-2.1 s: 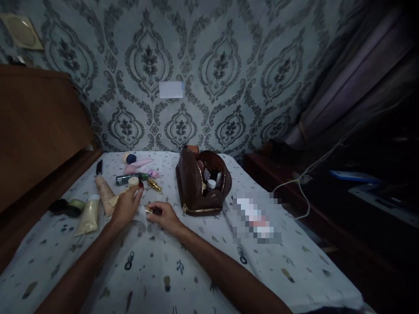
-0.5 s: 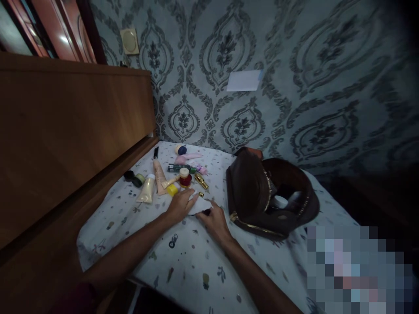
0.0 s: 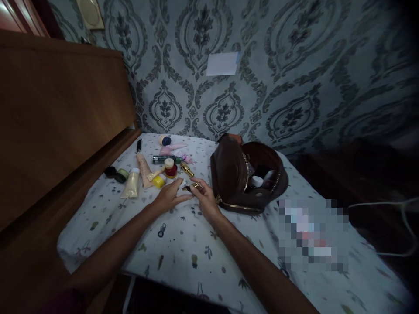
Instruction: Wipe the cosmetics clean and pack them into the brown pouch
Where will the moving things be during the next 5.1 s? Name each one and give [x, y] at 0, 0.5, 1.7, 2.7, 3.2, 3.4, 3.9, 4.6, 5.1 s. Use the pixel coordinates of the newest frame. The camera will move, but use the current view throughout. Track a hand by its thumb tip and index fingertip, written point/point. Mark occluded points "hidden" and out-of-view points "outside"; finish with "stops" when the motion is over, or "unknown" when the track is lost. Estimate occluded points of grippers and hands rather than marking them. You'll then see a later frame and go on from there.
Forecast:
white wipe: [183, 188] [184, 189] [174, 189] [181, 195] [178, 190] [182, 191] [178, 193] [181, 199] [171, 201]
small amber bottle with gold cap: [192, 187] [196, 184] [187, 186] [190, 194] [188, 193] [191, 193] [193, 192] [191, 194] [182, 200]
left hand: [191, 196]/[185, 188] [185, 182]/[182, 188] [179, 172]/[180, 184] [187, 183]/[184, 186] [182, 181]/[181, 183] [186, 185]/[186, 188] [180, 183]/[181, 184] [177, 193]/[183, 191] [167, 197]/[172, 192]
right hand: [189, 187]/[190, 179] [193, 185]/[192, 183] [191, 185]/[191, 183] [181, 195]/[183, 181] [182, 193]/[183, 187] [183, 193]/[183, 187] [186, 193]/[189, 189] [184, 199]/[186, 194] [184, 204]/[182, 201]

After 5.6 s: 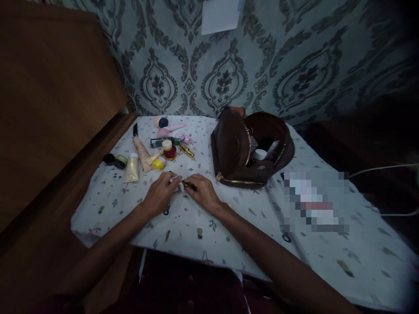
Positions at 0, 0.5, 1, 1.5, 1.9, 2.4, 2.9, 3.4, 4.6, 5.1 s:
white wipe: [178, 184] [169, 179] [169, 182] [171, 187] [172, 186] [164, 187] [159, 192] hidden hidden hidden
small amber bottle with gold cap: [187, 184] [178, 181] [177, 183] [179, 187] [180, 186] [173, 191] [171, 193] [250, 155] [277, 148] [277, 151]
left hand: [171, 184]/[181, 178] [164, 178]/[172, 175] [163, 180]/[171, 176] [164, 188]/[173, 182] [165, 185]/[172, 180] [158, 188]/[163, 181] [157, 190]/[162, 189] [208, 191]/[225, 178] [236, 198]/[257, 175] [235, 196]/[256, 174]
right hand: [185, 186]/[180, 184] [183, 186]/[178, 186] [183, 188]/[177, 187] [182, 191]/[180, 189] [182, 191]/[177, 186] [177, 194]/[174, 190] [177, 193]/[176, 190] [265, 150]/[257, 144] [277, 144]/[275, 147] [279, 146]/[277, 151]

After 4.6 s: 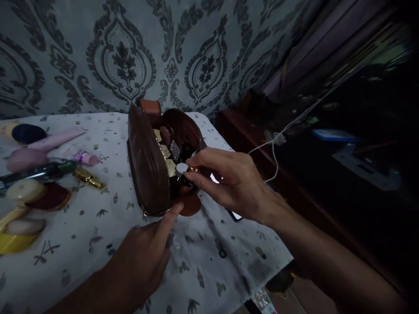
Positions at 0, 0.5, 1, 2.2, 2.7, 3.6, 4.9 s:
small amber bottle with gold cap: [187, 178] [190, 177] [177, 177] [187, 181] [189, 182] stops
left hand: [163, 245]/[179, 204] [160, 244]/[178, 203] [159, 244]/[177, 202] [153, 241]/[178, 202] [151, 241]/[179, 201] [153, 241]/[179, 199] [154, 233]/[175, 198]
right hand: [185, 174]/[186, 174] [190, 171]/[191, 173] [172, 175]/[173, 176] [190, 182]/[187, 181] [196, 183]/[189, 181] [200, 182]/[182, 176] [199, 183]/[189, 184]

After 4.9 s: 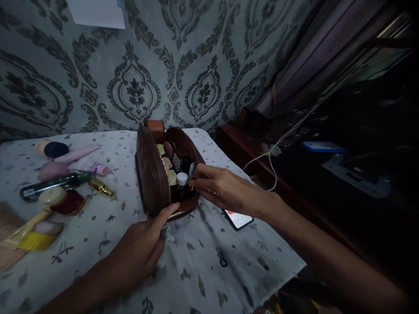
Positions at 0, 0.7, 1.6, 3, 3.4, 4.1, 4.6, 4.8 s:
white wipe: hidden hidden hidden outside [7, 272] [46, 260] [43, 260] [32, 269]
small bottle with yellow cap: [39, 237] [39, 237] [39, 237] [26, 242] [46, 282] [53, 275] [55, 275] [50, 286]
left hand: [158, 236]/[176, 203] [127, 224]/[160, 198] [113, 251]/[122, 243] outside [0, 264]/[25, 250] [48, 261]/[63, 250] [47, 257]/[52, 265] [43, 255]/[41, 271]
right hand: [197, 189]/[188, 190] [199, 193]/[191, 192] [181, 237]/[168, 227] [22, 251]/[23, 229] [53, 292]/[52, 259] [49, 292]/[53, 263] [59, 283]/[47, 271] [63, 289]/[39, 279]

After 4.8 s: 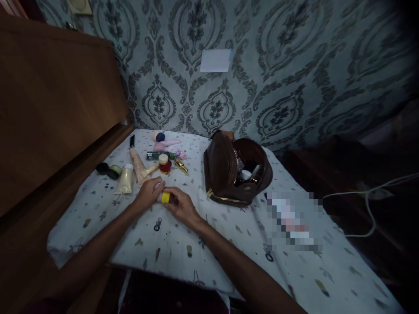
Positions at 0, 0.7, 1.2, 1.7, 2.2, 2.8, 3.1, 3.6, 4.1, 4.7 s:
white wipe: [159, 186] [162, 188] [157, 190] [167, 185] [166, 189] [159, 190] [162, 192] [168, 185] [179, 196] [175, 191]
small bottle with yellow cap: [164, 197] [165, 198] [164, 197] [173, 187] [170, 193] [166, 191] [170, 188] [174, 191] [177, 193] [182, 194]
left hand: [165, 181]/[160, 189] [168, 184]/[166, 190] [165, 178]/[163, 188] [172, 187]/[170, 181] [171, 190]/[171, 186] [163, 174]/[167, 182] [166, 177]/[169, 186] [171, 192]/[173, 176] [176, 198]/[187, 190] [178, 192]/[181, 189]
right hand: [166, 203]/[161, 191] [161, 203]/[166, 196] [161, 204]/[166, 194] [169, 191]/[176, 191] [172, 188]/[174, 194] [166, 196]/[171, 185] [168, 193]/[175, 182] [170, 197]/[174, 181] [172, 200]/[178, 178] [171, 199]/[179, 175]

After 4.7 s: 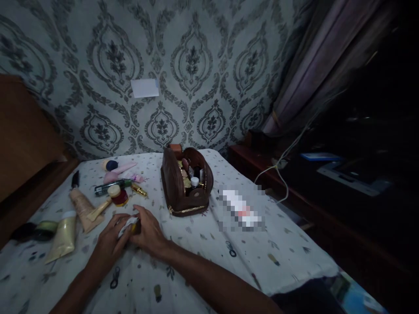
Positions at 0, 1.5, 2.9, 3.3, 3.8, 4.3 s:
white wipe: [127, 226] [118, 215] [119, 221] [118, 232] [150, 196] [175, 184]
small bottle with yellow cap: [134, 227] [126, 224] [129, 216] [130, 214] [191, 180] [197, 164]
left hand: [131, 225]/[135, 219] [116, 213]/[124, 207] [126, 220]/[125, 223] [125, 220]/[126, 229] [152, 193]/[162, 185] [170, 185]/[181, 175]
right hand: [128, 236]/[133, 204] [124, 235]/[125, 212] [124, 223]/[130, 210] [122, 224]/[132, 208] [187, 186]/[193, 172] [195, 168]/[196, 159]

